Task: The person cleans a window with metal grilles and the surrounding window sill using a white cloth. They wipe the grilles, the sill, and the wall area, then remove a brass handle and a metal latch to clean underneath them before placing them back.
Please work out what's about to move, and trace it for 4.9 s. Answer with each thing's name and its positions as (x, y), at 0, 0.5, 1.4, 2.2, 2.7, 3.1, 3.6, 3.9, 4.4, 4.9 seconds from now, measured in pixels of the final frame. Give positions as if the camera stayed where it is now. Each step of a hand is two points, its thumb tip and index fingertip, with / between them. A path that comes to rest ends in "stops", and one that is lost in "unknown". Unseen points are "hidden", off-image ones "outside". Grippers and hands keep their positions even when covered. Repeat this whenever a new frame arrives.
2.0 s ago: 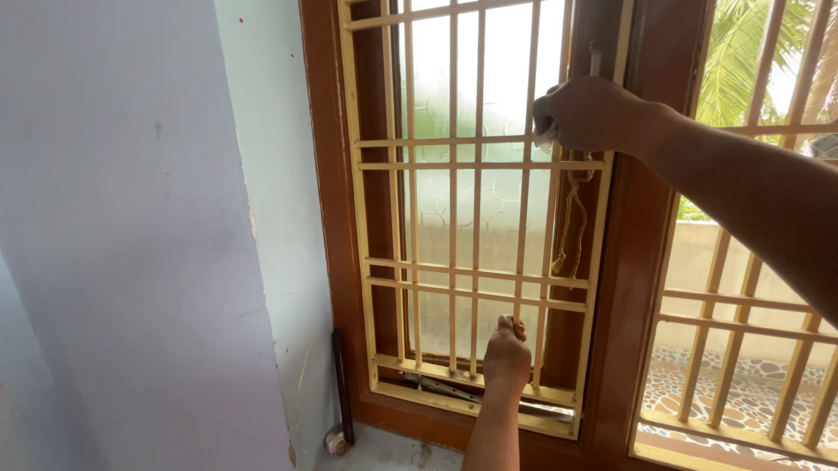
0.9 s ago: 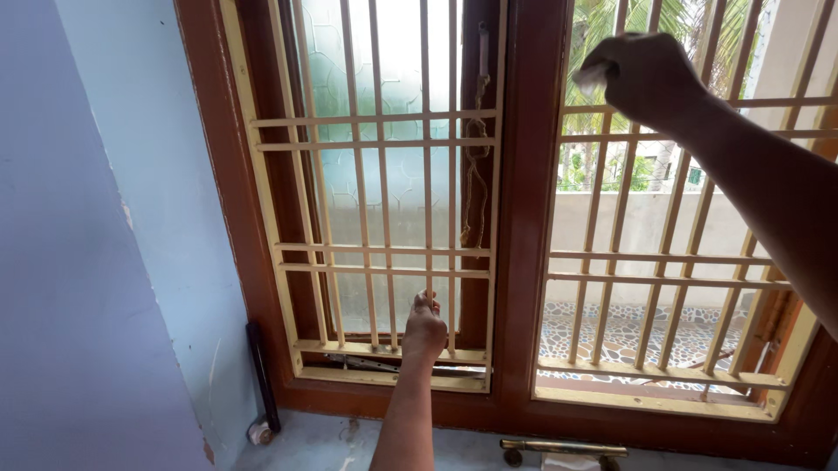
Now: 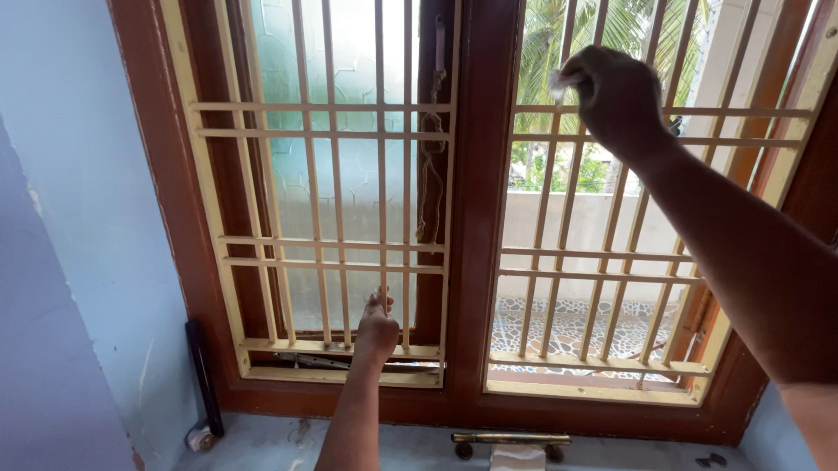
crumpled white wiping cloth: (559, 82) (564, 116) (612, 101) (656, 86) (731, 93) (773, 94) (805, 105) (774, 137) (728, 136) (783, 136)
left hand: (377, 308)/(382, 292) (379, 315)/(384, 287) (381, 316)/(386, 288) (380, 321)/(384, 286) stops
right hand: (559, 70)/(560, 80) (570, 105)/(565, 113) (628, 97)/(619, 99) (669, 78)/(659, 82) (733, 89)/(728, 85) (766, 101)/(773, 87) (813, 98)/(819, 102) (793, 132)/(792, 129) (751, 136)/(745, 127) (800, 130)/(796, 133)

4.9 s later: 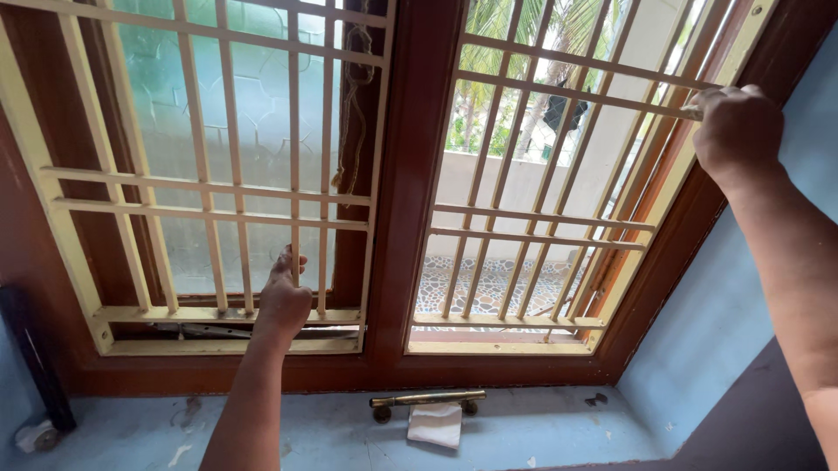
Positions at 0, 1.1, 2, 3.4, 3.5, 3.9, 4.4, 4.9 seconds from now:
crumpled white wiping cloth: (694, 107) (601, 100) (478, 54) (580, 206) (550, 214) (611, 227) (629, 246) (550, 237)
left hand: (292, 292)/(291, 245) (291, 291)/(287, 244) (447, 230)/(452, 180) (426, 224)/(438, 192) stops
right hand: (709, 102)/(705, 105) (600, 86)/(599, 88) (478, 46)/(472, 51) (586, 205)/(580, 203) (560, 214)/(550, 208) (622, 222)/(610, 222) (637, 250)/(630, 245) (560, 241)/(553, 234)

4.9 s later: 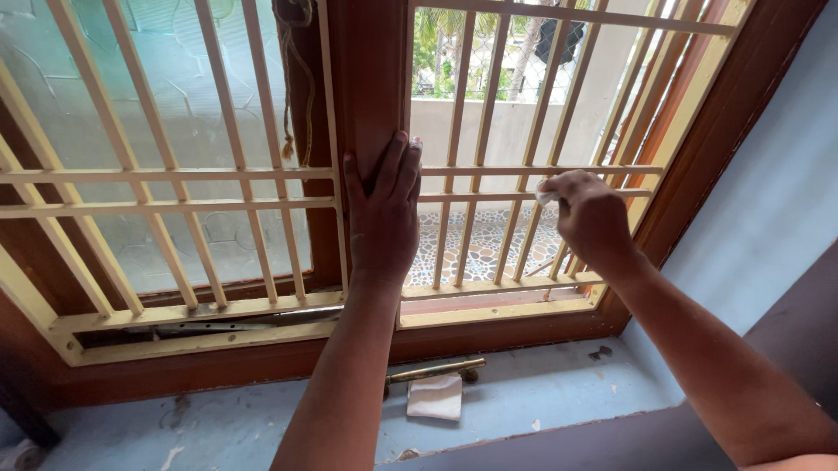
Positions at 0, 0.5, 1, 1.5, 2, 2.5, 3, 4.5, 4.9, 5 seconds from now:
crumpled white wiping cloth: (546, 192) (445, 198) (518, 196) (422, 218) (626, 208) (531, 221) (596, 267) (470, 287) (419, 310) (412, 288)
left hand: (404, 188)/(417, 154) (407, 187)/(420, 156) (404, 191)/(414, 153) (425, 205)/(414, 151) (406, 198)/(423, 146) stops
right hand: (557, 196)/(549, 188) (450, 192)/(440, 191) (521, 194)/(515, 197) (436, 231)/(428, 225) (642, 207)/(636, 206) (545, 225)/(543, 222) (607, 273)/(593, 262) (482, 289)/(469, 280) (435, 297)/(426, 291) (420, 294)/(410, 284)

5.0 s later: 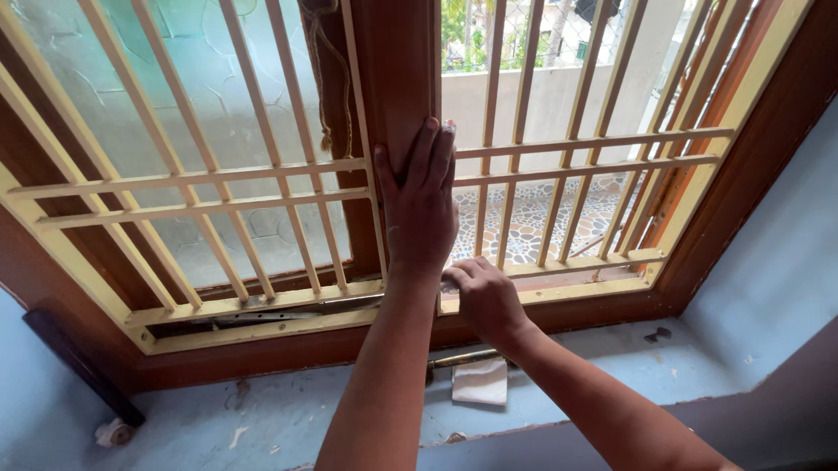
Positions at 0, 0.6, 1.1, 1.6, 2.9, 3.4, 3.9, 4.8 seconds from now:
crumpled white wiping cloth: (449, 277) (574, 282) (465, 329) (631, 293) (632, 325) (640, 332) (618, 336) (546, 367)
brass handle: (467, 357) (467, 357) (467, 357) (467, 357) (467, 357) (467, 357) (467, 357) (485, 354)
left hand: (439, 189)/(450, 132) (437, 187)/(460, 128) (435, 193)/(451, 137) (431, 189)/(458, 135) (411, 401)/(409, 368) (408, 407)/(406, 376) (407, 403)/(402, 373) (424, 404)/(402, 371)
right hand: (458, 283)/(447, 274) (590, 285)/(577, 279) (486, 325)/(470, 316) (650, 291)/(631, 281) (651, 330)/(630, 320) (658, 340)/(639, 332) (634, 332)/(624, 331) (540, 353)/(541, 349)

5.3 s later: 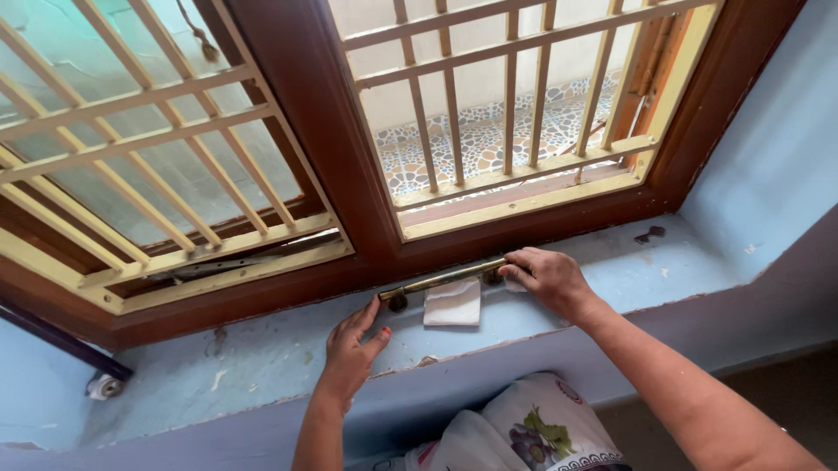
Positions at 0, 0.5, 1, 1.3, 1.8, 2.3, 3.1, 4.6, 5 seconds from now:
crumpled white wiping cloth: (515, 283) (615, 242) (695, 262) (596, 313) (544, 328) (490, 343) (633, 197) (469, 251) (453, 272)
brass handle: (443, 277) (550, 232) (634, 240) stops
stack of folded white tissues: (452, 305) (452, 305) (452, 305) (452, 305) (456, 300) (402, 337) (280, 309) (273, 316) (275, 314)
left hand: (388, 326)/(374, 296) (501, 296)/(472, 249) (553, 296)/(537, 265) (448, 323)/(435, 302) (432, 330)/(425, 309) (403, 339)/(423, 337) (278, 308)/(302, 306) (264, 319)/(292, 310) (269, 316)/(292, 307)
right hand: (502, 268)/(507, 259) (614, 225)/(616, 213) (705, 245)/(726, 226) (598, 295)/(594, 286) (465, 319)/(472, 316) (491, 334)/(479, 312) (655, 184)/(644, 186) (469, 255)/(472, 249) (461, 272)/(461, 262)

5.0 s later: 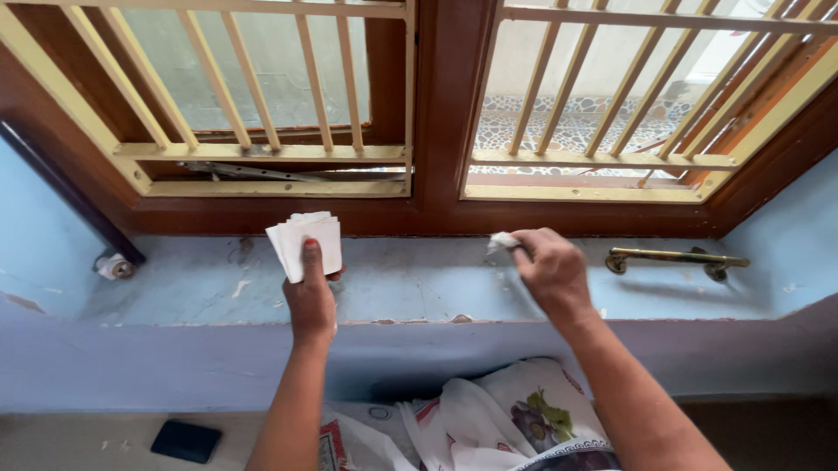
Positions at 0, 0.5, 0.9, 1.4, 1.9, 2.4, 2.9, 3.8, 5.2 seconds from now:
crumpled white wiping cloth: (501, 245) (487, 300) (718, 289) (687, 257) (666, 261) (754, 254) (741, 225) (731, 285) hidden
brass handle: (678, 256) (678, 256) (678, 256) (678, 256) (678, 256) (673, 261) (624, 254) stops
small dark metal latch: (698, 250) (698, 250) (698, 250) (698, 250) (698, 250) (698, 250) (698, 250) (698, 250) (714, 244)
left hand: (310, 245)/(326, 243) (308, 236)/(317, 231) (308, 242)/(313, 235) (307, 242)/(306, 233) (324, 239)/(308, 229) (323, 241)/(306, 234) (319, 245)/(301, 236) (327, 249)/(309, 239) (334, 257)/(316, 244)
right hand: (511, 247)/(512, 237) (506, 310)/(502, 293) (735, 296)/(731, 283) (700, 262)/(696, 252) (675, 277)/(686, 259) (781, 255)/(770, 250) (772, 227)/(752, 217) (751, 273)/(737, 273) (746, 280)/(723, 246)

